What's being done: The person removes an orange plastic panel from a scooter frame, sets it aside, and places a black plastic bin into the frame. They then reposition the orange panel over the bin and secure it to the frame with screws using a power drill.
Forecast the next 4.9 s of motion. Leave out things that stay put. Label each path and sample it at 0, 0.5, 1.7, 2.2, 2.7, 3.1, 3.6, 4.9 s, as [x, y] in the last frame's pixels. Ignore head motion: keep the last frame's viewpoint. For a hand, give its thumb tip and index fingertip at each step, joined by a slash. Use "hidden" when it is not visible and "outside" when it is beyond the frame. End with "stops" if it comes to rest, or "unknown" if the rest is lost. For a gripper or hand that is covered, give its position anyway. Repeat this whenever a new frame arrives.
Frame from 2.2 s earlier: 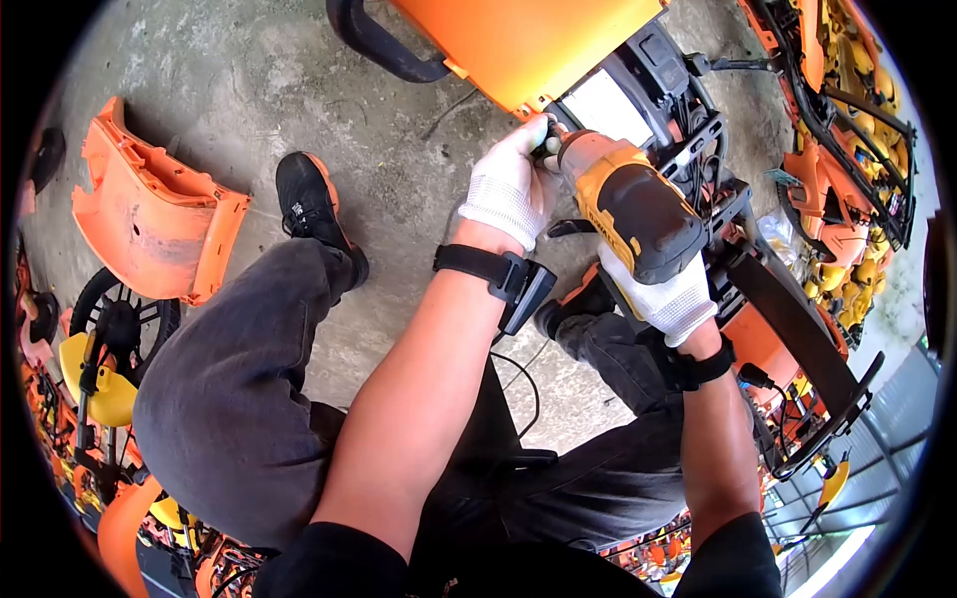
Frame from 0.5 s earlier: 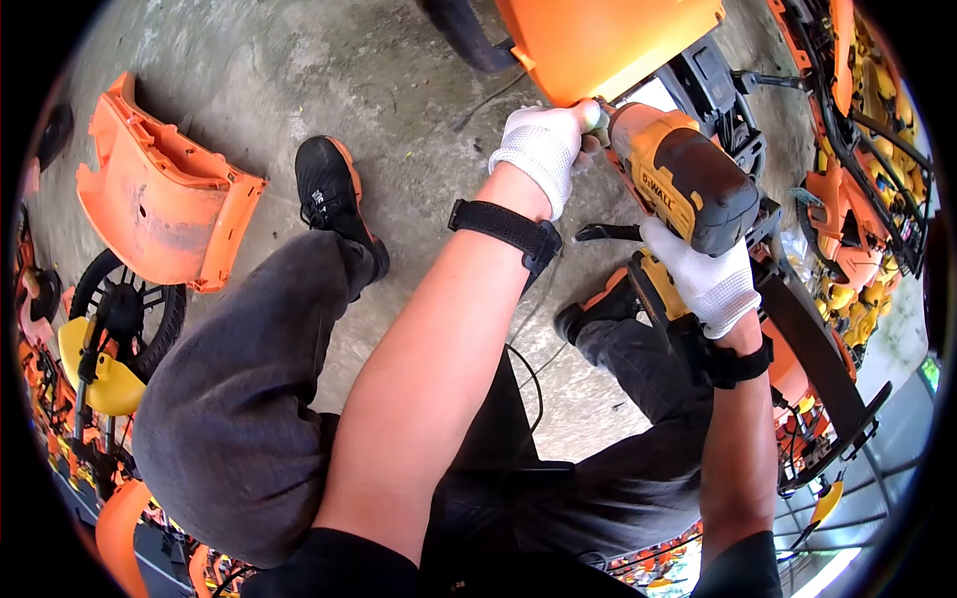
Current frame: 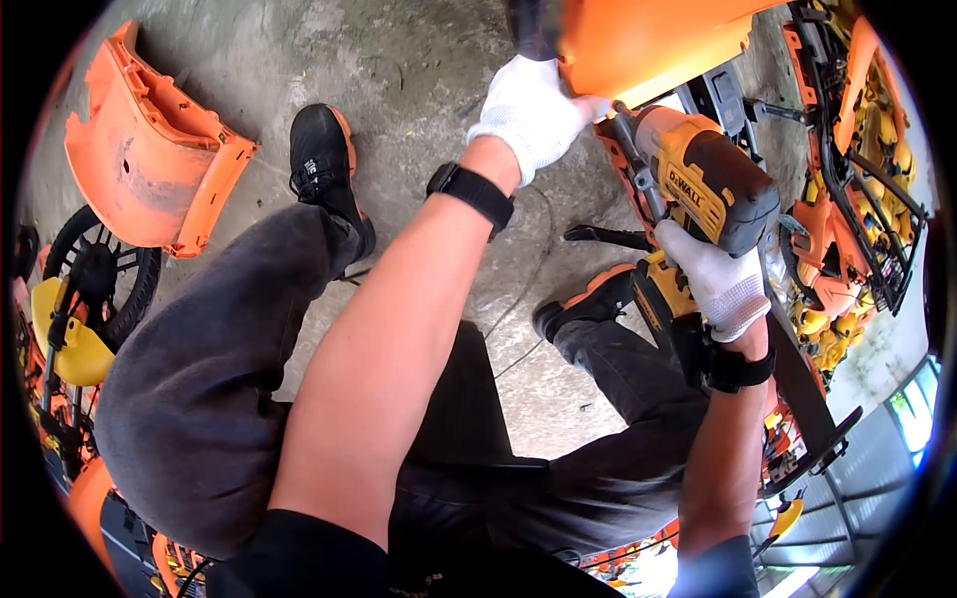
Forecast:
yellow and black cordless drill: [703, 187] [707, 190] [708, 177] [708, 167] [724, 160] [726, 157] [725, 145] [715, 130]
left hand: [607, 99]/[582, 71] [604, 99]/[578, 79] [599, 77]/[587, 34] [594, 74]/[574, 38] [592, 72]/[578, 33] [592, 69]/[579, 28] [602, 64]/[593, 7] [596, 83]/[578, 22]
right hand: [668, 227]/[670, 194] [668, 221]/[672, 192] [672, 219]/[682, 167] [672, 208]/[681, 169] [695, 204]/[698, 192] [701, 208]/[699, 176] [742, 207]/[726, 128] [754, 170]/[709, 73]

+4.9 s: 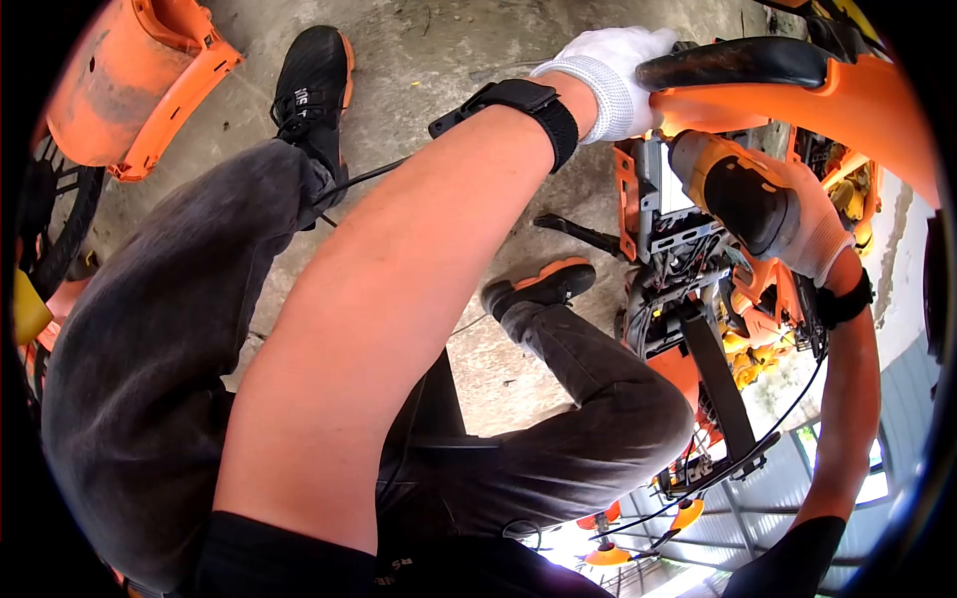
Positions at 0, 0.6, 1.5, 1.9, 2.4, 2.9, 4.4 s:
yellow and black cordless drill: [736, 190] [735, 194] [744, 297] [666, 417] [711, 446] [706, 472] [675, 510]
black plastic bin: [426, 411] [426, 411] [426, 411] [426, 411] [426, 411] [426, 411] [443, 426]
left hand: [654, 112]/[656, 49] [649, 104]/[659, 51] [583, 106]/[565, 66] [556, 152]/[552, 160] [579, 350]/[583, 343] [507, 407]/[480, 376] [465, 471]/[442, 442]
right hand: [754, 232]/[751, 146] [769, 221]/[741, 142] [740, 328]/[747, 260] [647, 436]/[665, 387] [673, 442]/[696, 422] [683, 475]/[701, 455] [663, 526]/[694, 487]

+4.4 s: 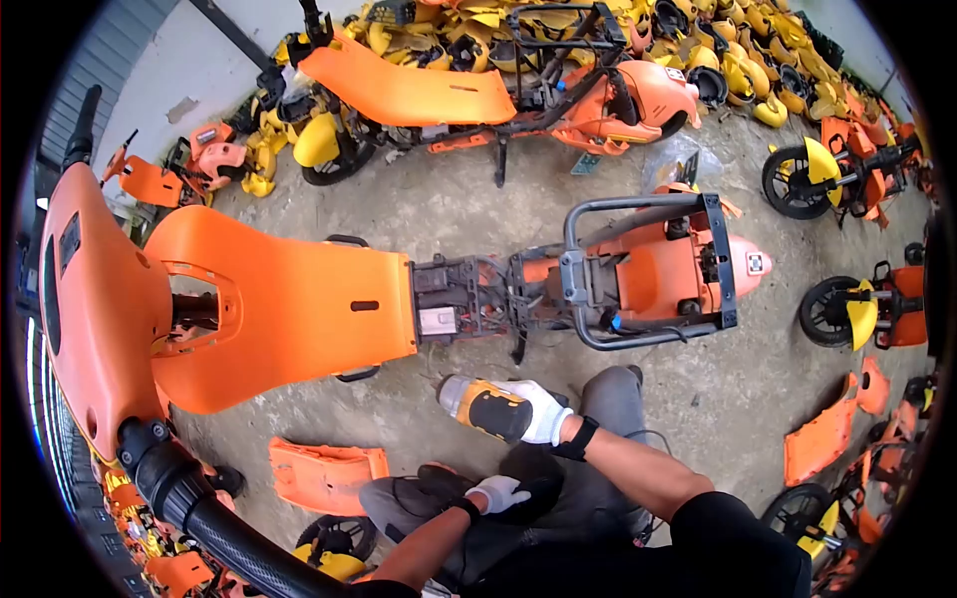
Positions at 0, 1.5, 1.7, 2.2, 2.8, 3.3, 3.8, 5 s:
yellow and black cordless drill: [487, 408] [849, 410] [871, 414] [891, 333] [875, 230] [866, 159] [808, 79] outside
black plastic bin: [526, 481] [591, 482] [611, 482] [768, 466] hidden outside outside outside
left hand: [528, 491]/[516, 487] [559, 524]/[555, 528] [590, 530]/[586, 539] [793, 537]/[767, 540] unknown
right hand: [491, 422]/[481, 388] [841, 441]/[841, 427] [858, 444]/[858, 432] [890, 354]/[886, 346] [878, 250]/[872, 239] [867, 168]/[860, 164] [809, 83]/[800, 77] outside

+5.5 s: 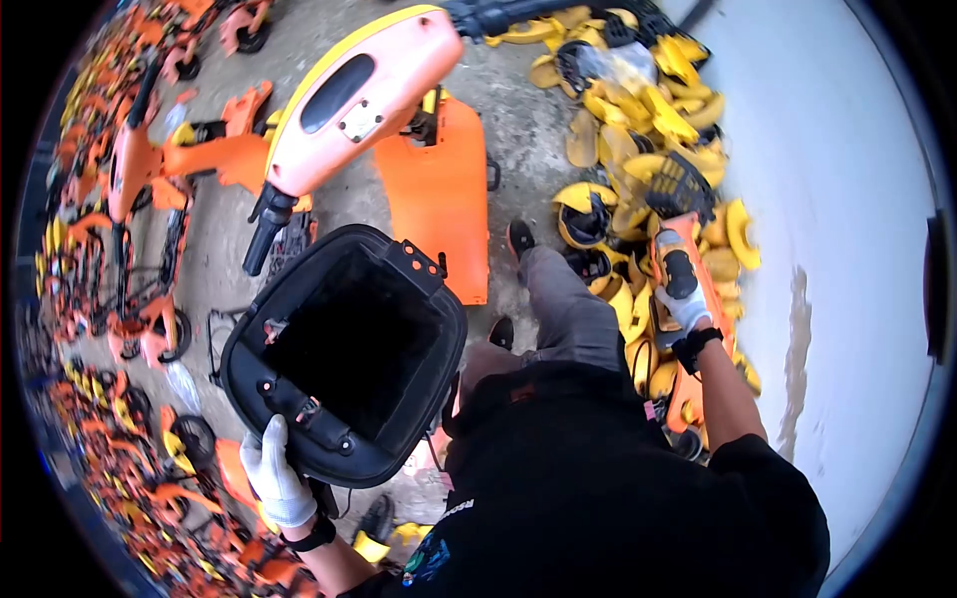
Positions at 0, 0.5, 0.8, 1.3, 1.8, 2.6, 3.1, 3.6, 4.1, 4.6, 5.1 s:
yellow and black cordless drill: [676, 269] [593, 123] [581, 123] [596, 114] [611, 107] [607, 125] [622, 128] [598, 121] [568, 125] [527, 170] [534, 173]
black plastic bin: [342, 356] [406, 371] [462, 355] [490, 329] [512, 312] [516, 293] [513, 285] [517, 274] [516, 272] [507, 273] [498, 269]
left hand: [282, 428]/[280, 409] [380, 454]/[380, 444] [459, 413]/[468, 410] [520, 330]/[520, 339] [542, 308]/[542, 312] [509, 307]/[496, 309] [507, 273]/[497, 272] [515, 304]/[514, 302] [518, 295]/[525, 289] [503, 296]/[504, 296] [503, 280]/[488, 288]
right hand: [656, 286]/[665, 275] [572, 143]/[572, 135] [558, 144]/[554, 129] [564, 166]/[549, 140] [578, 168]/[559, 142] [574, 175]/[568, 160] [586, 176]/[580, 165] [569, 166]/[567, 154] [540, 162]/[539, 149] [476, 249]/[466, 239] [474, 253]/[466, 244]

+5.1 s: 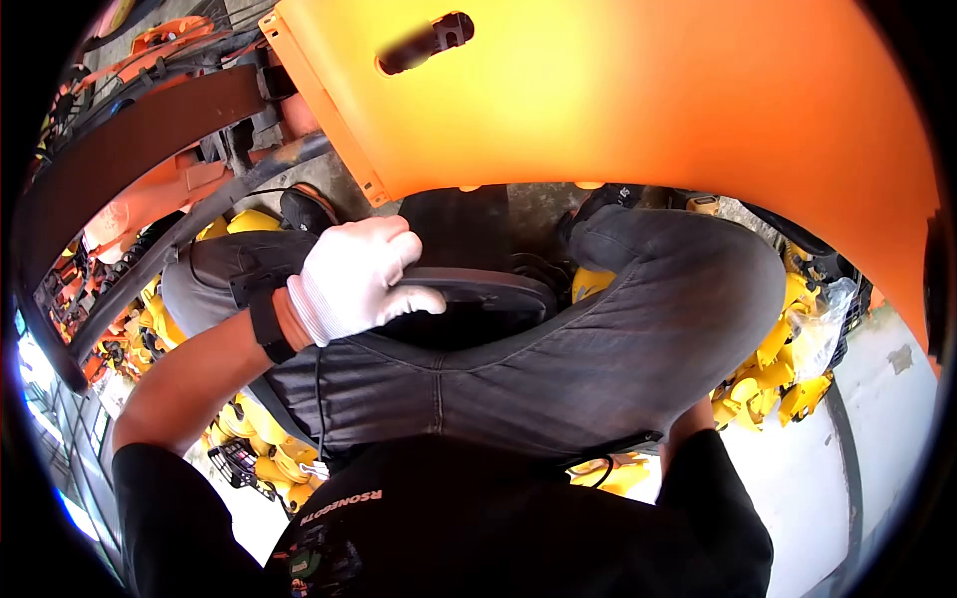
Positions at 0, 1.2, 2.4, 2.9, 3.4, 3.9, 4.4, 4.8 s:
black plastic bin: [467, 269] [468, 291] [474, 302] [483, 305] [480, 347] stops
curved orange plastic panel: [643, 93] [643, 93] [643, 93] [643, 93] [643, 93] [643, 93] [643, 93] outside
small dark screws: hidden hidden hidden hidden hidden [509, 442] [515, 413] hidden
left hand: [435, 306]/[396, 259] [489, 334]/[450, 320] [493, 360]/[456, 342] [500, 363]/[461, 343] [509, 334]/[533, 309] [464, 401]/[583, 400] [472, 412]/[579, 376] [436, 298]/[462, 267]
right hand: [511, 99]/[529, 74] [579, 291]/[583, 273] [554, 282]/[549, 275] [550, 266]/[551, 262] [749, 342]/[748, 334] [562, 475]/[561, 472] [729, 408]/[736, 373] [731, 267]/[723, 212]

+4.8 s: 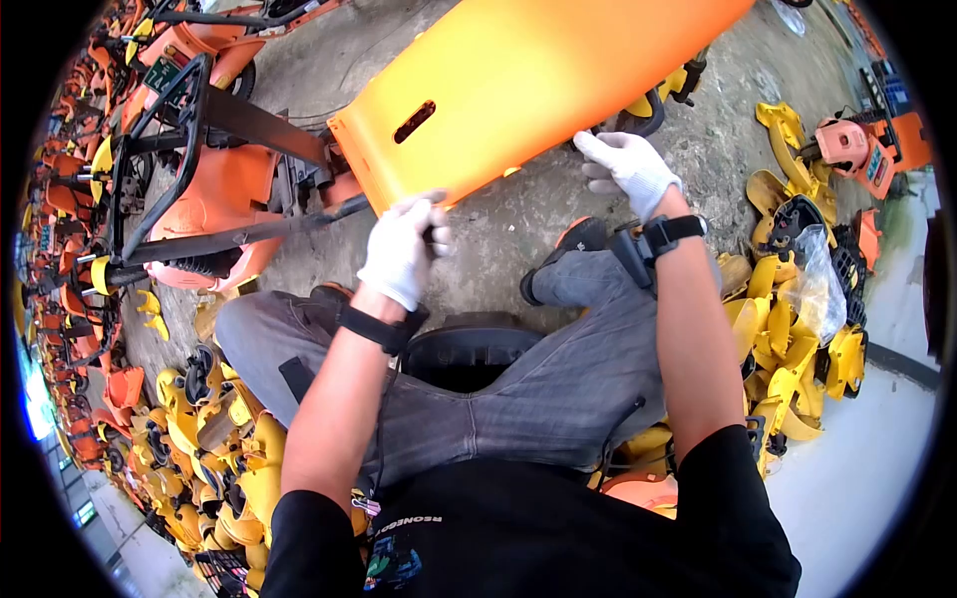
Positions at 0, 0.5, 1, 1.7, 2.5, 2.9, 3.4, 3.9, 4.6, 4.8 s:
curved orange plastic panel: [523, 82] [502, 82] [533, 52] [549, 13] outside outside outside [670, 16] stops
left hand: [428, 196]/[443, 190] [355, 186]/[361, 205] [384, 175]/[369, 202] [391, 173]/[388, 190] [429, 149]/[429, 167] [434, 124]/[433, 138] [484, 111]/[480, 122] [522, 129]/[515, 135] [531, 120]/[523, 128] [529, 114]/[518, 117]
right hand: [577, 131]/[589, 143] [586, 101]/[611, 110] [610, 76]/[642, 83] [637, 47]/[654, 28] outside outside outside [654, 63]/[674, 59] [666, 66]/[684, 60] [664, 65]/[684, 60]

